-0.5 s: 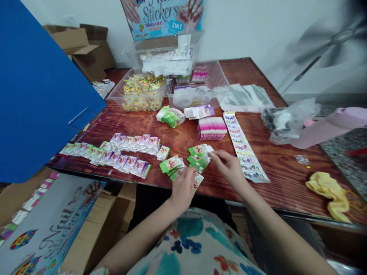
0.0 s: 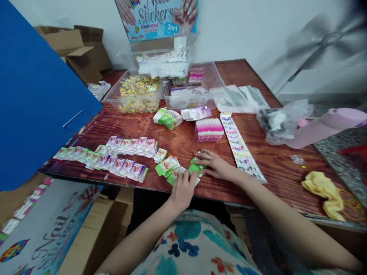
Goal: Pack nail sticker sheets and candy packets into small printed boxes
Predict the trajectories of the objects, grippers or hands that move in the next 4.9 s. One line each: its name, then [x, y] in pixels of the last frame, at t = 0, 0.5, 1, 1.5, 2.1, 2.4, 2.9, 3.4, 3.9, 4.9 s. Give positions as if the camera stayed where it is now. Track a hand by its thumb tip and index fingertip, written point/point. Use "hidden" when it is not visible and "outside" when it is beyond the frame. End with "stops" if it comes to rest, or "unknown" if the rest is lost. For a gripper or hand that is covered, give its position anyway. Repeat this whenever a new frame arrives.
bunch of flat green boxes: [198, 164] [199, 169] [179, 138] [172, 123] [174, 122] [183, 128] stops
left hand: [190, 178]/[194, 172] [191, 178]/[195, 173] [199, 182]/[197, 174] [198, 182]/[198, 173] [196, 181]/[199, 176] [201, 182]/[204, 174] [195, 134]/[195, 128] [198, 118]/[200, 106] [200, 113]/[197, 108] [196, 106]/[197, 109]
right hand: [200, 171]/[192, 163] [207, 174]/[197, 160] [187, 135]/[184, 137] [178, 124]/[177, 125] [180, 120]/[176, 120] [196, 106]/[193, 108] [201, 119]/[198, 103] [216, 117]/[218, 112] [203, 111]/[203, 108] [200, 107]/[196, 108]

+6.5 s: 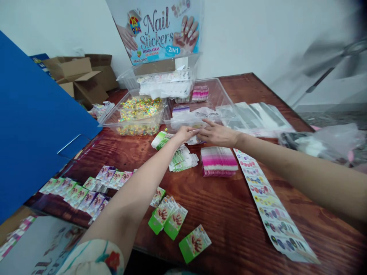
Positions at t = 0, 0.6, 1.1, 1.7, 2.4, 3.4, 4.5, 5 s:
stack of flat purple boxes: [194, 137] [192, 137] [196, 136] [198, 134] [200, 138] [209, 139] [203, 193] [180, 199]
left hand: [203, 130]/[200, 133] [197, 133]/[200, 133] [200, 132]/[199, 134] [199, 131]/[198, 133] [201, 138]/[197, 132] [210, 145]/[197, 125] [183, 211]/[188, 183] [162, 194]/[173, 181]
right hand: [204, 137]/[197, 142] [198, 138]/[196, 140] [204, 138]/[199, 140] [197, 145]/[197, 148] [202, 140]/[204, 134] [220, 146]/[212, 128] [206, 179]/[198, 179] [217, 177]/[210, 168]

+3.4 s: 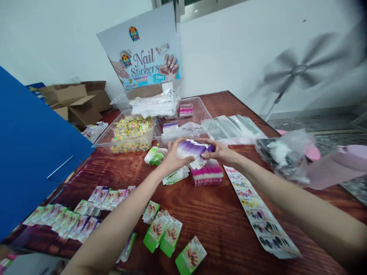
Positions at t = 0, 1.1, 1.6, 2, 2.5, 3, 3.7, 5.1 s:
stack of flat purple boxes: [193, 151] [186, 210] [163, 218] [157, 208] [150, 215] [151, 208] [142, 214] [181, 219]
left hand: [194, 156]/[183, 139] [170, 216]/[176, 193] [153, 205]/[162, 192] [145, 200]/[155, 183] [149, 197]/[159, 191] [158, 205]/[139, 188] [170, 212]/[124, 193] [183, 218]/[168, 177]
right hand: [202, 156]/[195, 141] [190, 186]/[184, 188] [199, 184]/[194, 176] [173, 231]/[171, 219] [176, 222]/[169, 220] [179, 225]/[168, 224] [179, 213]/[180, 215] [200, 197]/[201, 196]

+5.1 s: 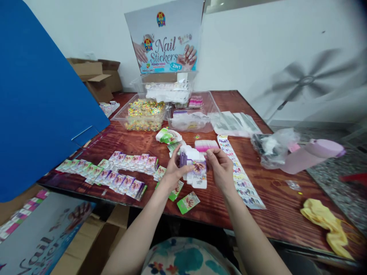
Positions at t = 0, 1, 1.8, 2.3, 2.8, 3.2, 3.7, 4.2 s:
stack of flat purple boxes: [193, 163] [185, 164] [184, 157] [183, 146] [203, 131] [203, 132] [199, 134] [199, 134]
smaller stack of flat purple boxes: hidden hidden [201, 163] [221, 156] [229, 163] [223, 162] [211, 168] [208, 179]
left hand: [193, 164]/[182, 144] [179, 159]/[181, 153] [192, 159]/[175, 144] [191, 147]/[178, 132] [197, 140]/[207, 127] [204, 139]/[204, 128] [214, 170]/[208, 157] [209, 180]/[199, 171]
right hand: [208, 151]/[207, 154] [203, 167]/[192, 162] [194, 173]/[196, 157] [209, 163]/[215, 156] [217, 167]/[225, 163] [212, 167]/[220, 160] [203, 182]/[209, 161] [215, 186]/[212, 175]

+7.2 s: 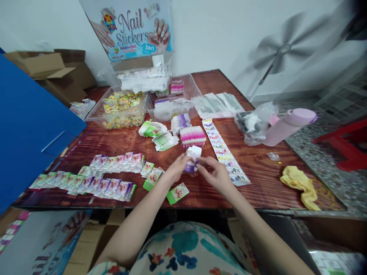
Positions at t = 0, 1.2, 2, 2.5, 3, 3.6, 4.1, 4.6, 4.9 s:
small purple printed box: [193, 157] [193, 160] [186, 178] [186, 183] [182, 187] [175, 168] hidden hidden hidden
right hand: [197, 166]/[194, 159] [192, 167]/[195, 170] [190, 172]/[189, 167] [188, 177]/[187, 172] [186, 183]/[179, 175] [189, 161]/[199, 158] [192, 158]/[199, 157] [194, 157]/[195, 158] [188, 163]/[192, 164]

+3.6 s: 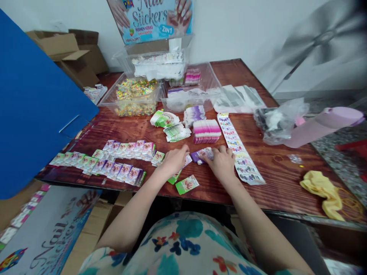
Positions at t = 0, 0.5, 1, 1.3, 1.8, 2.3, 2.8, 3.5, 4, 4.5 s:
small purple printed box: hidden hidden [209, 151] [212, 154] [206, 157] [202, 165] [204, 167] [201, 175] [187, 165] hidden
left hand: [187, 153]/[188, 152] [200, 159]/[197, 153] [208, 157]/[206, 153] [206, 161]/[208, 158] [222, 171]/[210, 160] [197, 152]/[198, 154] [201, 158]/[200, 154] [200, 161]/[201, 159] [190, 174]/[193, 169] [203, 159]/[203, 150]
right hand: [202, 155]/[211, 152] [205, 152]/[211, 151] [210, 150]/[210, 152] [205, 155]/[208, 157] [211, 156]/[208, 153] [208, 160]/[207, 156] [208, 161]/[206, 157] [205, 174]/[199, 164] [204, 153]/[209, 154] [209, 152]/[210, 153]

